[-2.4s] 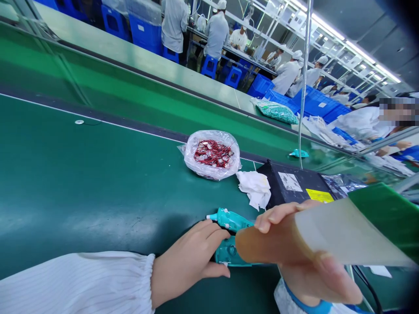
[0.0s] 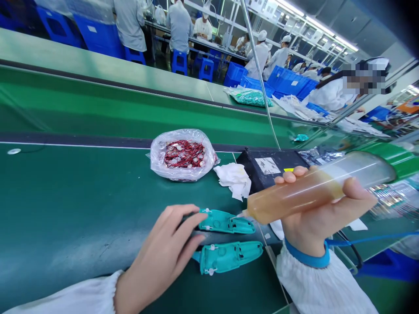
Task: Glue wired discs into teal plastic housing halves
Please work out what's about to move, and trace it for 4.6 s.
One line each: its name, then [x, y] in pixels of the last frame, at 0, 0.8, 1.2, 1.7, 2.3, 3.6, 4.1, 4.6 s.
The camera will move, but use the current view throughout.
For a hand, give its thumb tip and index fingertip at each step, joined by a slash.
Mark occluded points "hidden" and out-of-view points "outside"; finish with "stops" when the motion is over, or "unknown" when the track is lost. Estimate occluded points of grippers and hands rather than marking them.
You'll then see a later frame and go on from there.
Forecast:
glue syringe with green cap: [324, 186] [287, 184] [284, 184] [287, 184] [289, 188] [292, 202] [291, 209] [286, 199]
left hand: [201, 237]/[210, 222] [205, 235]/[212, 225] [205, 234]/[212, 224] [205, 235]/[212, 225] [205, 235]/[211, 226] [211, 239]/[212, 218] stops
right hand: [350, 182]/[309, 173] [291, 182]/[263, 182] [287, 182]/[266, 179] [286, 183]/[264, 180] [283, 189]/[271, 175] [279, 224]/[272, 185] [285, 231]/[277, 195] [284, 211]/[273, 184]

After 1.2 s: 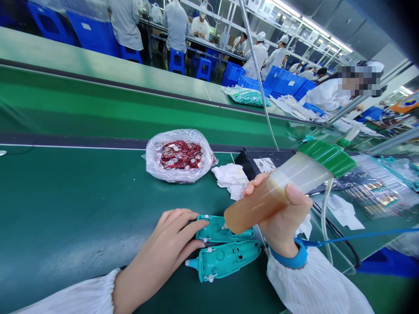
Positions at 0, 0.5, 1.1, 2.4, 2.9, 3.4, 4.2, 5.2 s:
glue syringe with green cap: [284, 186] [287, 187] [289, 190] [293, 207] [292, 213] [286, 203] [288, 202] [281, 195]
left hand: [203, 237]/[210, 227] [203, 238]/[210, 228] [203, 239]/[210, 229] [209, 244]/[210, 221] [210, 244]/[210, 224] [209, 242]/[211, 222] [208, 243]/[210, 222] [208, 245]/[210, 222]
right hand: [287, 184]/[265, 180] [285, 185]/[263, 182] [283, 192]/[270, 177] [280, 230]/[272, 189] [286, 237]/[277, 198] [285, 216]/[273, 187] [283, 216]/[272, 188] [279, 207]/[266, 198]

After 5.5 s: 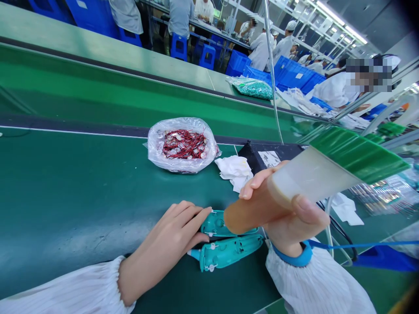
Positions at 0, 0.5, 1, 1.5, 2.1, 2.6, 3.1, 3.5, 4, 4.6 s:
glue syringe with green cap: [296, 184] [296, 182] [298, 183] [306, 185] [304, 185] [307, 184] [295, 181] [297, 181] [297, 180] [301, 183]
right hand: [293, 197]/[277, 187] [294, 198]/[275, 189] [298, 200]/[275, 190] [304, 202]/[282, 188] [301, 200]/[277, 190] [306, 199]/[289, 182] [291, 193]/[276, 179] [301, 194]/[281, 181] [298, 195]/[281, 184] [302, 197]/[282, 186]

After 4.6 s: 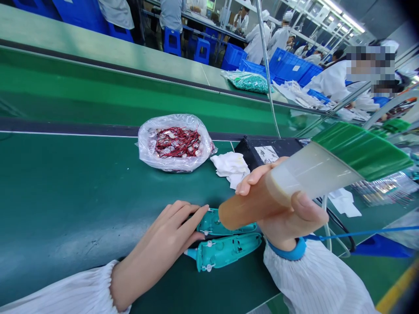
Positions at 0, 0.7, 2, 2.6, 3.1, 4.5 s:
glue syringe with green cap: [295, 180] [304, 183] [308, 182] [364, 194] [371, 184] [360, 186]
right hand: [296, 195]/[275, 184] [297, 198]/[283, 168] [309, 200]/[292, 172] outside/[382, 174] outside/[383, 177] outside/[343, 163]

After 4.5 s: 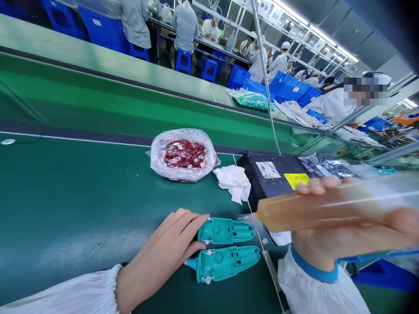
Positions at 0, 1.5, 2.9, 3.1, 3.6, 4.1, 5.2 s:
glue syringe with green cap: [350, 205] [289, 191] [286, 191] [284, 190] [292, 189] [296, 190] [300, 202]
right hand: [400, 207]/[335, 183] [300, 191]/[272, 181] [289, 189]/[266, 181] [289, 188]/[261, 186] [293, 188]/[273, 177] [290, 195]/[277, 180] [287, 212]/[273, 198]

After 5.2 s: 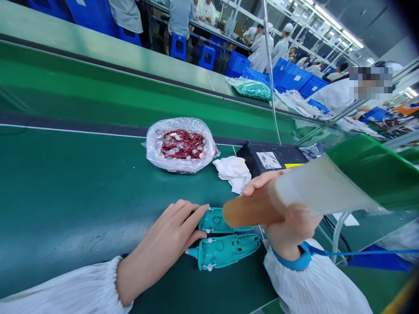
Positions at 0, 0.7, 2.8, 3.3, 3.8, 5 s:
glue syringe with green cap: [308, 190] [334, 161] hidden [366, 159] [349, 159] [327, 170]
left hand: [208, 234]/[211, 210] [206, 228]/[211, 211] outside unknown
right hand: [293, 201]/[277, 186] [376, 146]/[322, 149] unknown

